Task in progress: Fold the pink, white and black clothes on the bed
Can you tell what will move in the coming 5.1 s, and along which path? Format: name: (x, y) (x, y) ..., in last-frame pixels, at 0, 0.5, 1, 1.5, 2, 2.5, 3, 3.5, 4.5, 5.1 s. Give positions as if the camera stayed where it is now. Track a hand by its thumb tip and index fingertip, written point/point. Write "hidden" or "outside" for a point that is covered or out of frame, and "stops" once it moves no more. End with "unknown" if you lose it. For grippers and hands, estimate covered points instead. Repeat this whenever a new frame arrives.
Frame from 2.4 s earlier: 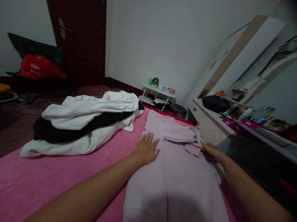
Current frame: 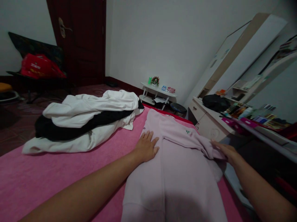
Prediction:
pink sweatshirt: (173, 157) (174, 156) (175, 155) (179, 152) (178, 151) (180, 155) (176, 156) (175, 157) (172, 162) (170, 162)
left hand: (158, 147)/(158, 138) (157, 138)/(155, 129) (151, 132)/(151, 124) (153, 121)/(156, 114) (163, 126)/(157, 119) (162, 141)/(161, 132) (164, 157)/(163, 143) (164, 157)/(163, 144) (145, 138)/(153, 135) (163, 95)/(165, 96)

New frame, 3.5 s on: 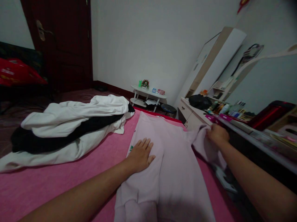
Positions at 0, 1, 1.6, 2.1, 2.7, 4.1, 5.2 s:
pink sweatshirt: (166, 156) (162, 160) (159, 159) (156, 155) (152, 150) (151, 166) (145, 154)
left hand: (154, 156)/(153, 144) (136, 140)/(143, 137) (150, 99)/(152, 99) (155, 135)/(158, 132) (160, 157)/(164, 146) (138, 210)/(142, 213) (139, 169)/(138, 175)

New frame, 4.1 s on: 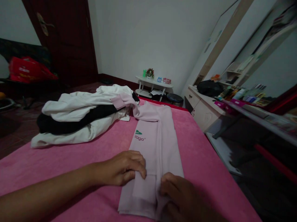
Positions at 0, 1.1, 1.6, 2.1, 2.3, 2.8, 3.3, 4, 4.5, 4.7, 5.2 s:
pink sweatshirt: (154, 145) (150, 138) (152, 138) (157, 136) (157, 138) (157, 138) (156, 138) (156, 141) (157, 144) (158, 140) (158, 140)
left hand: (141, 175)/(146, 179) (142, 146)/(141, 152) (128, 100)/(130, 102) (168, 140)/(173, 134) (165, 142)/(169, 140) (161, 129)/(160, 118) (162, 133)/(165, 127) (157, 126)/(156, 119) (159, 132)/(157, 121) (154, 125)/(155, 122) (160, 127)/(160, 123)
right hand: (174, 203)/(163, 196) (153, 123)/(152, 119) (154, 123)/(153, 119) (185, 118)/(174, 116) (177, 117)/(172, 116) (169, 122)/(168, 119) (168, 102)/(165, 104) (168, 125)/(164, 119) (169, 155)/(163, 147) (179, 149)/(171, 140) (182, 167)/(170, 162)

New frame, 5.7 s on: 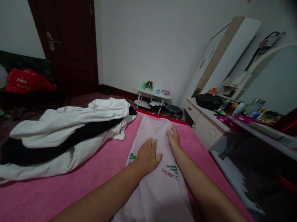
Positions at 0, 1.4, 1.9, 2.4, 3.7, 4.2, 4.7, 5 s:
pink sweatshirt: (157, 163) (153, 179) (153, 190) (160, 137) (156, 141) (166, 134) (181, 123) (163, 136)
left hand: (162, 153)/(156, 139) (116, 192)/(135, 191) outside (146, 124)/(144, 126) (152, 126)/(144, 120) unknown
right hand: (167, 130)/(170, 126) (187, 210)/(171, 196) outside/(171, 221) (177, 131)/(176, 129) (166, 127)/(169, 126) unknown

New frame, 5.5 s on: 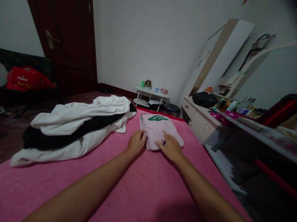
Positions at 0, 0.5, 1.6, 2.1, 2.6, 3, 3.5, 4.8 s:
pink sweatshirt: (160, 128) (158, 128) (160, 127) (161, 127) (172, 113) (179, 104) (177, 120) (181, 125)
left hand: (146, 135)/(147, 132) (168, 118)/(168, 112) (142, 122)/(144, 125) (142, 124)/(143, 125) (142, 124)/(143, 125) (142, 124)/(143, 125) (143, 126)/(145, 127) (144, 151)/(143, 142)
right hand: (158, 140)/(163, 131) (166, 122)/(165, 115) (144, 138)/(150, 131) (147, 136)/(148, 129) unknown

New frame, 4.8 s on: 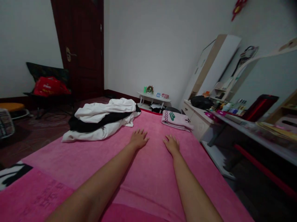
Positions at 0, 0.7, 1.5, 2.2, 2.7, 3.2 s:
white garment: (104, 109) (104, 109) (104, 109) (113, 106) (115, 105) (142, 131)
left hand: (148, 138)/(147, 133) (147, 139)/(148, 135) (134, 123)/(137, 117) (108, 109)/(103, 108) (114, 100)/(112, 99) (179, 156)/(177, 156)

